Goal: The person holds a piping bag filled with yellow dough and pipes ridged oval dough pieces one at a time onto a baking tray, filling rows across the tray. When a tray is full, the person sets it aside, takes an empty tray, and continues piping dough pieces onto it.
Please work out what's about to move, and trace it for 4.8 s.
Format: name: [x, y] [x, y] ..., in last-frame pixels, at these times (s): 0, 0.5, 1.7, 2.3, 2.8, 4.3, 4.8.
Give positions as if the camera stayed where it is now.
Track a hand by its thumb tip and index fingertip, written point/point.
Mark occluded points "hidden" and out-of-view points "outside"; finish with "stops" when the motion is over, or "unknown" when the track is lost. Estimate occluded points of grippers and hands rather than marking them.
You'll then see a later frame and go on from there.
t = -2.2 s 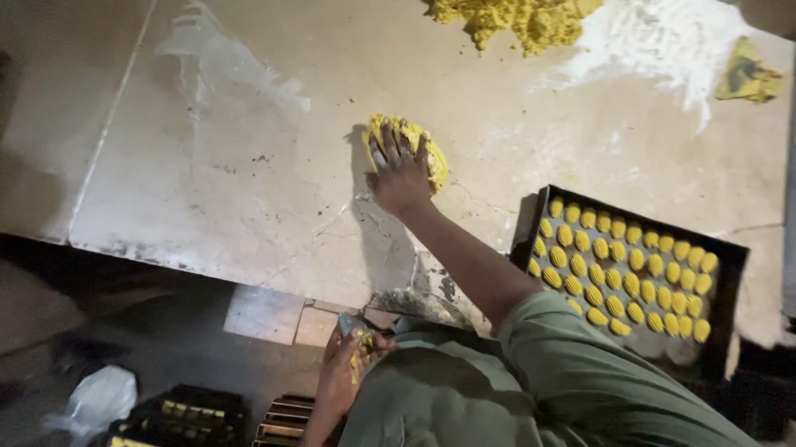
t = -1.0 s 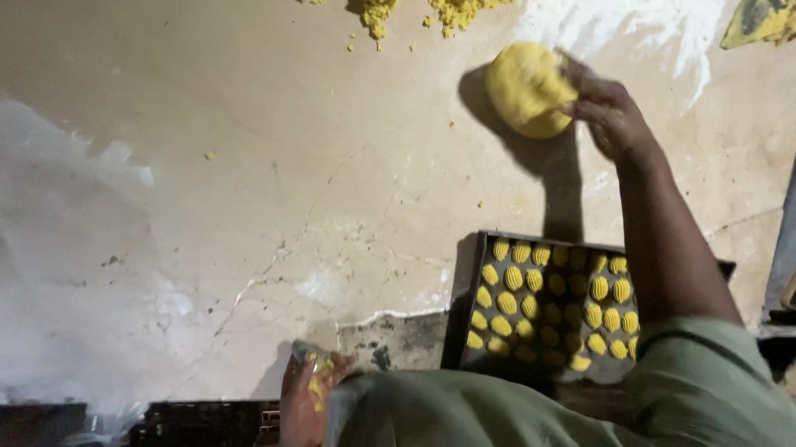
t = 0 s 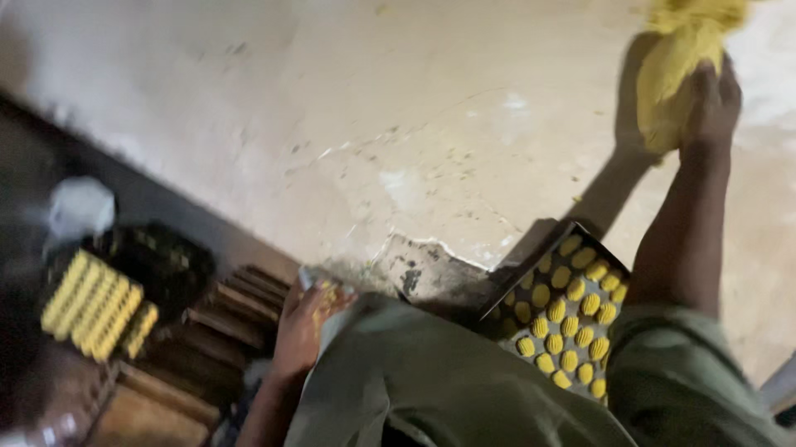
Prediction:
lump of yellow dough: [674, 84] [494, 125] [317, 401] [357, 442] outside [488, 406] [493, 420]
metal piping nozzle: [310, 278] [333, 278] [269, 351] [324, 403] [411, 407] hidden hidden
left hand: [319, 287]/[330, 281] [344, 283]/[349, 275] [273, 352]/[306, 352] [322, 397]/[355, 415] [405, 416]/[441, 428] [488, 338]/[499, 341] [487, 356]/[509, 356]
right hand: [706, 84]/[723, 53] [493, 154]/[522, 105] outside/[295, 378] [302, 422]/[293, 413] [560, 345]/[558, 338] [480, 339]/[478, 327] [492, 351]/[482, 339]

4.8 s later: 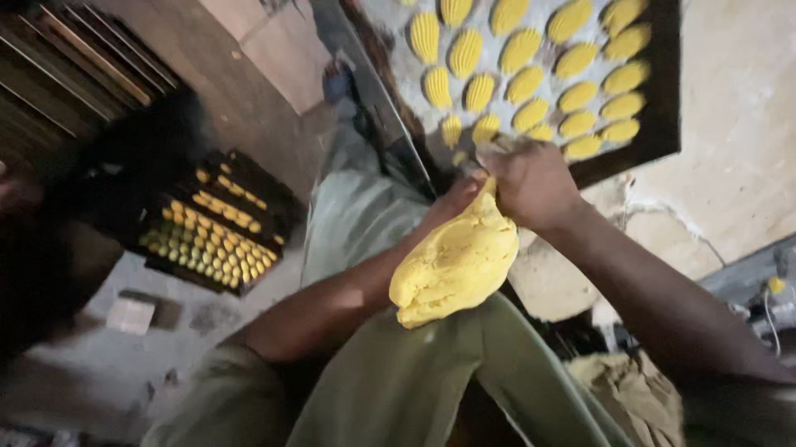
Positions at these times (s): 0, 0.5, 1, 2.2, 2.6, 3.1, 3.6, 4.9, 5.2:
lump of yellow dough: [455, 263] [457, 280] [435, 278] [397, 92] [400, 126] [417, 167] [432, 202] [451, 254] [426, 265]
metal piping nozzle: hidden hidden [482, 187] outside outside [401, 40] [423, 90] [454, 142] [432, 164]
left hand: [477, 186]/[504, 194] [484, 200]/[514, 211] [480, 197]/[515, 211] outside outside/[440, 10] [413, 48]/[452, 61] [431, 93]/[465, 102] [458, 149]/[498, 163] [434, 172]/[475, 188]
right hand: [490, 178]/[484, 159] [495, 195]/[498, 192] [522, 266]/[514, 212] outside outside [424, 36]/[418, 14] [434, 83]/[434, 66] [491, 222]/[492, 127] [480, 269]/[486, 178]

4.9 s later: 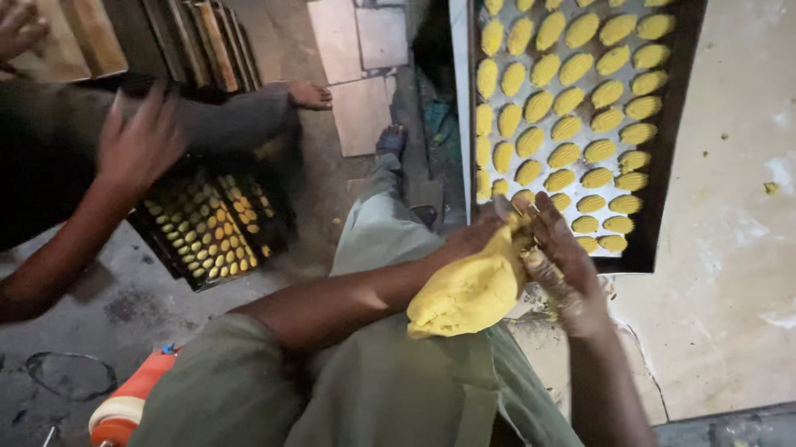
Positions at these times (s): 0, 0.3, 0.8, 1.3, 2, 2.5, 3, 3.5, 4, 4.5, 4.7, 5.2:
lump of yellow dough: [465, 292] [444, 290] [456, 308] [461, 301] [444, 311] [444, 291] [481, 264] [495, 230] [470, 307] [443, 368] [445, 370] [455, 315]
metal piping nozzle: [502, 206] [483, 213] [500, 228] [517, 242] [507, 243] [498, 222] [518, 248] [537, 273] [484, 339] [436, 398] [441, 397] [495, 285]
black metal baking tray: [570, 118] [570, 118] [570, 118] [570, 118] [570, 118] [570, 118] [574, 119] [525, 228] [355, 358] [173, 307] [136, 319] [219, 347]
left hand: [505, 212]/[529, 234] [483, 219]/[508, 243] [515, 247]/[532, 279] [507, 244]/[532, 272] [506, 250]/[522, 247] [499, 228]/[525, 262] [566, 234]/[562, 297] [530, 264]/[492, 292] [460, 339]/[424, 346] [443, 379]/[421, 391] [448, 381]/[429, 391] [476, 337]/[446, 356]
right hand: [526, 258]/[541, 200] [504, 293]/[530, 229] [512, 291]/[524, 194] [514, 255]/[543, 193] [576, 204]/[544, 189] [531, 321]/[541, 256] [549, 277]/[556, 273] [448, 319]/[451, 321] [270, 304]/[265, 299] [176, 265]/[170, 255] [173, 264]/[166, 255] [353, 324]/[338, 319]

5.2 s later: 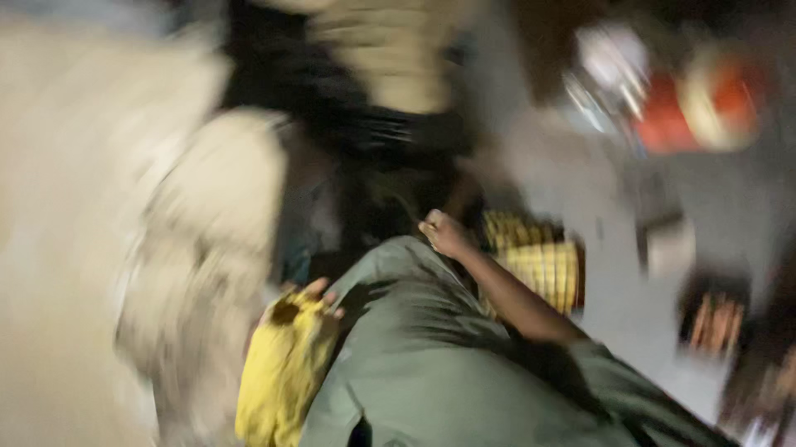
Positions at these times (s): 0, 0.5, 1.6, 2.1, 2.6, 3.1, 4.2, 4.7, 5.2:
lump of yellow dough: [285, 369] outside outside outside outside outside [197, 397] [186, 373] [201, 348]
metal piping nozzle: [246, 367] outside outside outside outside [157, 438] [128, 402] [125, 382] [144, 342]
black metal baking tray: hidden hidden outside [155, 329] [197, 328] [153, 395] stops
left hand: [274, 306]/[310, 285] outside outside outside [190, 445]/[178, 430] [158, 436]/[153, 429] [140, 401]/[135, 396] [142, 378]/[133, 373] [159, 341]/[154, 334]
right hand: [417, 225]/[429, 233] outside outside [214, 336]/[200, 341] [171, 243]/[133, 235] [168, 404]/[170, 391] [145, 383]/[135, 374] [131, 364]/[129, 358] [137, 349]/[126, 339]

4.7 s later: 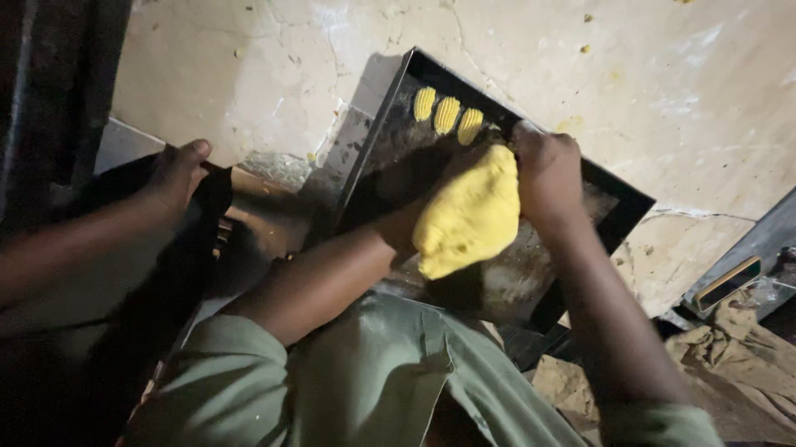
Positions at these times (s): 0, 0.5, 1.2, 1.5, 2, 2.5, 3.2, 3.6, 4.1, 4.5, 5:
lump of yellow dough: [469, 212] [481, 233] [507, 231] [497, 246] [523, 241] [547, 254] [523, 267] [523, 271] [462, 306] [399, 243] [404, 239]
metal piping nozzle: [494, 135] [509, 159] [544, 169] [539, 187] [560, 193] [580, 198] hidden hidden [494, 237] [419, 150] [426, 151]
left hand: [488, 158]/[506, 169] [501, 174]/[516, 185] [537, 181]/[539, 202] [541, 190]/[548, 211] [558, 193]/[568, 213] [573, 205]/[587, 224] [576, 217]/[594, 238] [570, 223]/[590, 244] [490, 235]/[526, 250] [406, 167]/[437, 169] [420, 161]/[454, 170]
right hand: [506, 151]/[513, 154] [513, 160]/[531, 159] [540, 191]/[551, 187] [545, 210]/[550, 196] [568, 205]/[569, 200] [584, 209]/[589, 207] [575, 241]/[576, 237] [578, 238]/[579, 241] [490, 281]/[486, 246] [429, 169]/[429, 151] [442, 172]/[438, 152]

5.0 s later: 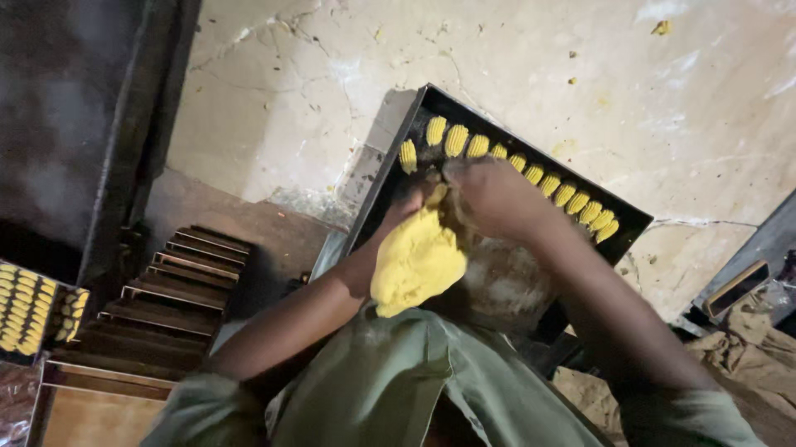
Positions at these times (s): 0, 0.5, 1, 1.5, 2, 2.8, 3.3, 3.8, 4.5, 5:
lump of yellow dough: [415, 260] [446, 267] [471, 277] [479, 288] [490, 291] [518, 308] [519, 308] [524, 303] [495, 305] [475, 301]
metal piping nozzle: [432, 178] [457, 181] [474, 199] [489, 215] [517, 224] [535, 238] [560, 242] [559, 260] [504, 220] [517, 227]
left hand: [426, 187]/[459, 194] [451, 196]/[479, 210] [485, 223]/[486, 224] [486, 226]/[509, 233] [504, 235]/[529, 248] [528, 248]/[550, 259] [542, 250]/[563, 261] [561, 251]/[582, 265] [502, 232]/[516, 235] [515, 234]/[535, 250]
right hand: [448, 196]/[443, 178] [472, 206]/[472, 188] [500, 205]/[496, 193] [511, 226]/[508, 204] [522, 242]/[522, 225] [552, 248]/[552, 235] [556, 265]/[559, 258] [565, 270]/[566, 272] [559, 324]/[572, 253] [510, 294]/[575, 249]

